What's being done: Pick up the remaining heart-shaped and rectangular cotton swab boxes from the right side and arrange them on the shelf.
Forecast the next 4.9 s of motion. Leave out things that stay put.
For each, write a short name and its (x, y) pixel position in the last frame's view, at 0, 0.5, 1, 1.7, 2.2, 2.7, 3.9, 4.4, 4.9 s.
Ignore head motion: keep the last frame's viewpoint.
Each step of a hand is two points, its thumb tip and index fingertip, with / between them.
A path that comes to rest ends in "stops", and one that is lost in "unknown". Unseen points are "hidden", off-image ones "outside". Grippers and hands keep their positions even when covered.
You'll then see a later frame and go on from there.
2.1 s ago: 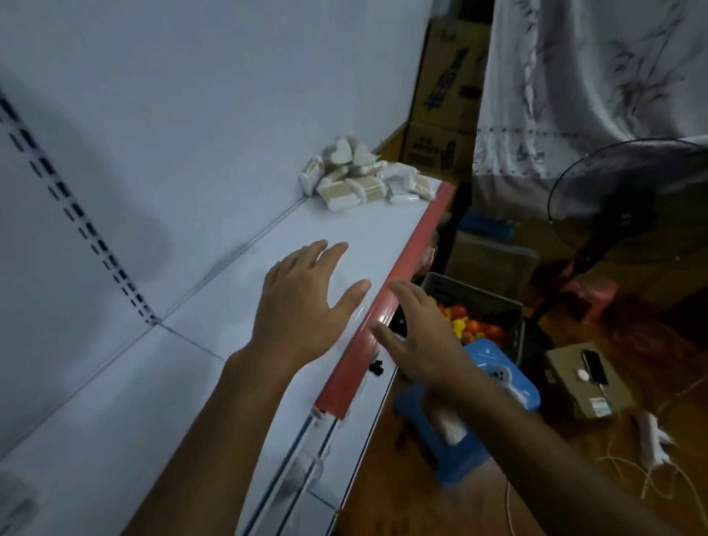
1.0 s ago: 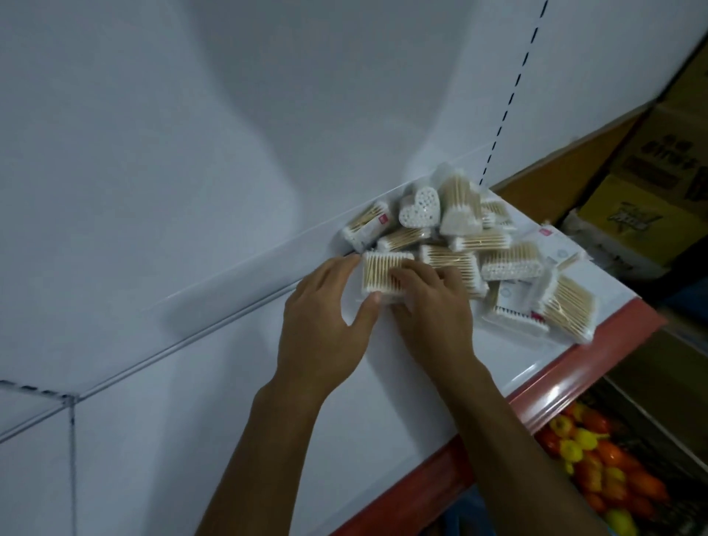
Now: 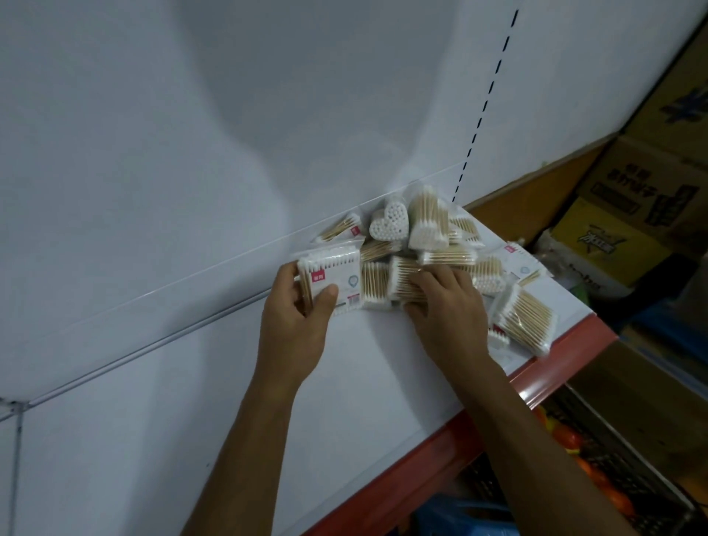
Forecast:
rectangular cotton swab pack: (332, 277) (306, 251) (274, 261) (144, 305) outside outside outside outside outside
rectangular cotton swab pack: (414, 280) (340, 320) (313, 340) (204, 391) outside outside outside outside outside
rectangular cotton swab pack: (375, 282) (375, 282) (364, 281) (196, 348) outside outside outside outside outside
left hand: (330, 286)/(321, 267) (299, 253)/(291, 245) (266, 262)/(262, 260) (136, 305)/(130, 300) outside outside outside outside outside
right hand: (412, 305)/(417, 282) (353, 317)/(342, 323) (374, 309)/(371, 290) (234, 302)/(233, 313) outside outside outside outside outside

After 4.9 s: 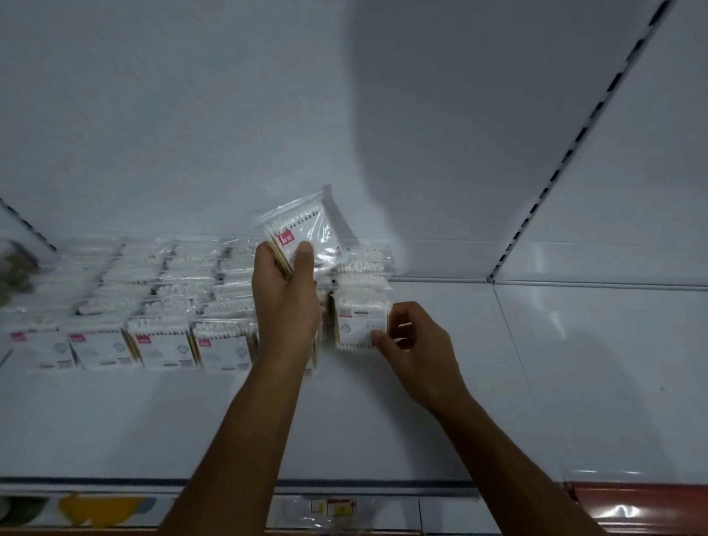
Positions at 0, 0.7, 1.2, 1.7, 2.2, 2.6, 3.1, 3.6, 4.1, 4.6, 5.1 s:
rectangular cotton swab pack: (302, 232) (303, 255) (354, 252) (305, 259) (355, 306) (352, 341) (354, 349) stops
rectangular cotton swab pack: (361, 320) (379, 295) (364, 321) (355, 325) (355, 320) (354, 314) (354, 314) hidden hidden hidden hidden
left hand: (304, 241)/(304, 242) (304, 262)/(302, 258) (347, 248)/(336, 245) (303, 263)/(273, 230) (353, 313)/(338, 280) (342, 337)/(334, 304) (557, 290)/(535, 234) outside outside outside outside
right hand: (372, 332)/(383, 322) (366, 320)/(378, 294) (373, 327)/(381, 314) (364, 334)/(377, 328) (358, 331)/(375, 310) (352, 356)/(379, 350) (505, 316)/(530, 290) outside outside outside outside

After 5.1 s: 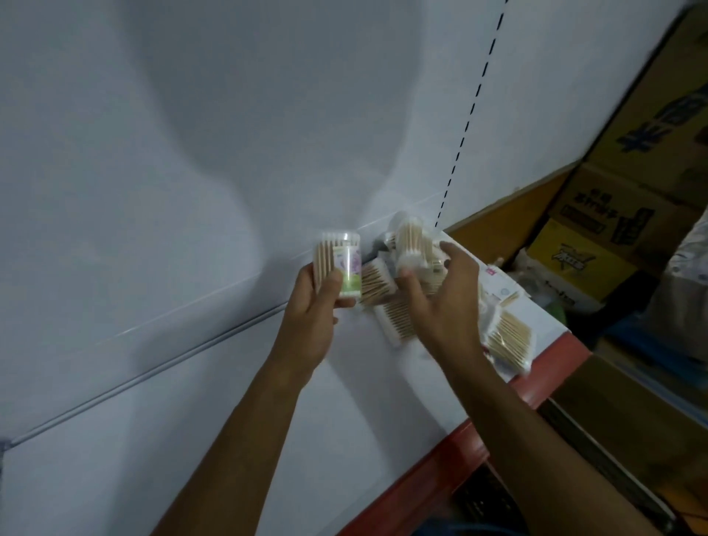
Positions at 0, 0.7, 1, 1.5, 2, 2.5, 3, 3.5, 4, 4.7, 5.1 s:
heart-shaped cotton swab box: (337, 265) (300, 240) (351, 240) (319, 262) hidden hidden hidden hidden hidden hidden hidden
heart-shaped cotton swab box: (413, 248) (363, 304) (390, 315) (360, 333) outside hidden hidden hidden hidden hidden hidden
left hand: (334, 270)/(337, 257) (303, 254)/(314, 243) (349, 251)/(356, 246) (317, 273)/(326, 265) outside unknown
right hand: (402, 264)/(436, 242) (383, 319)/(367, 301) (402, 327)/(387, 308) (354, 352)/(357, 316) outside unknown

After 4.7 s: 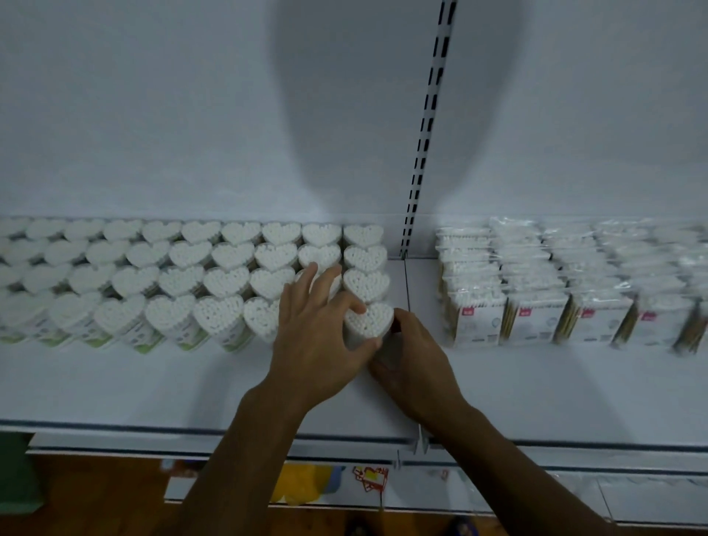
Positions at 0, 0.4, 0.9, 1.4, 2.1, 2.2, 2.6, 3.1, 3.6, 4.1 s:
heart-shaped cotton swab box: (368, 325) (369, 308) (369, 308) hidden hidden hidden hidden hidden hidden hidden
left hand: (380, 340)/(362, 314) (404, 296)/(381, 270) outside/(689, 251) outside outside outside outside outside outside outside
right hand: (360, 352)/(377, 316) (368, 331)/(400, 277) (675, 331)/(677, 271) outside outside outside outside outside outside outside

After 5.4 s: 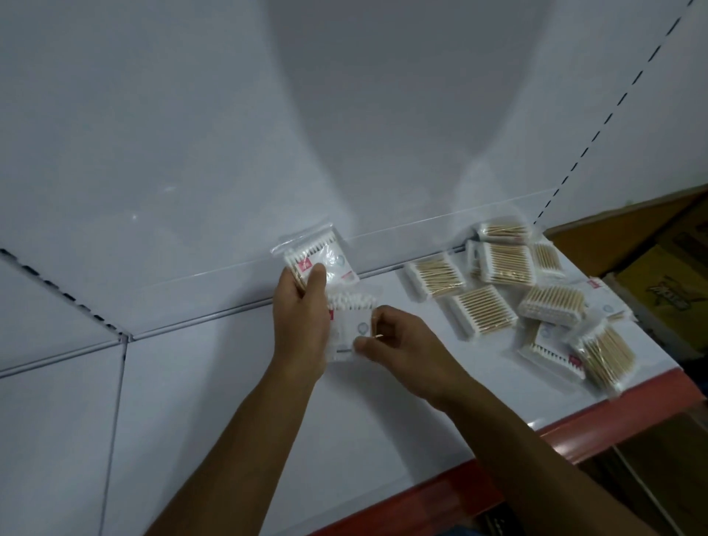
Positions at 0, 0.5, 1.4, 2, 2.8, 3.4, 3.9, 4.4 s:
rectangular cotton swab pack: (320, 261) (305, 274) outside outside outside outside outside outside
rectangular cotton swab pack: (351, 324) (330, 342) outside outside outside outside outside (5, 404)
rectangular cotton swab pack: (435, 275) (424, 274) (43, 429) outside outside outside stops
left hand: (316, 265)/(323, 260) (301, 277)/(309, 275) outside outside outside outside outside outside
right hand: (352, 338)/(352, 332) (412, 287)/(420, 262) (43, 438)/(25, 415) outside outside outside outside outside

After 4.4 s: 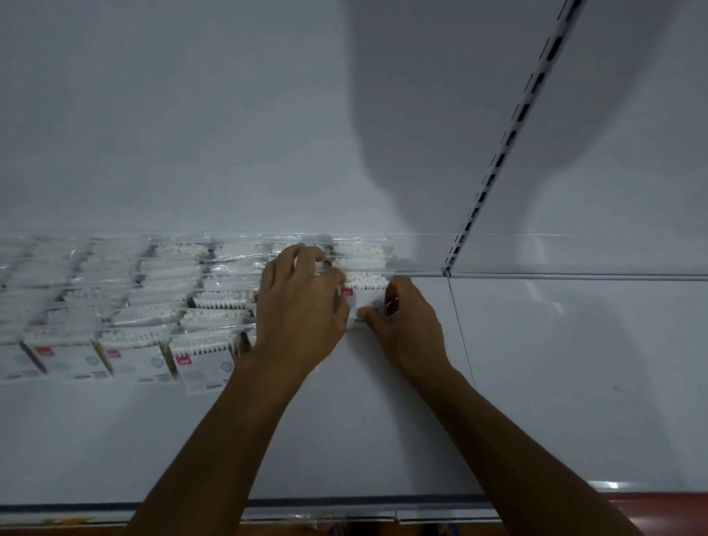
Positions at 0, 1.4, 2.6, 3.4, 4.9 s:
rectangular cotton swab pack: hidden outside outside outside (442, 252)
rectangular cotton swab pack: outside outside outside outside (470, 338)
rectangular cotton swab pack: outside outside outside outside (543, 316)
left hand: (336, 296)/(332, 282) outside outside outside (442, 264)/(429, 253)
right hand: (359, 308)/(381, 301) outside outside outside (514, 296)/(524, 286)

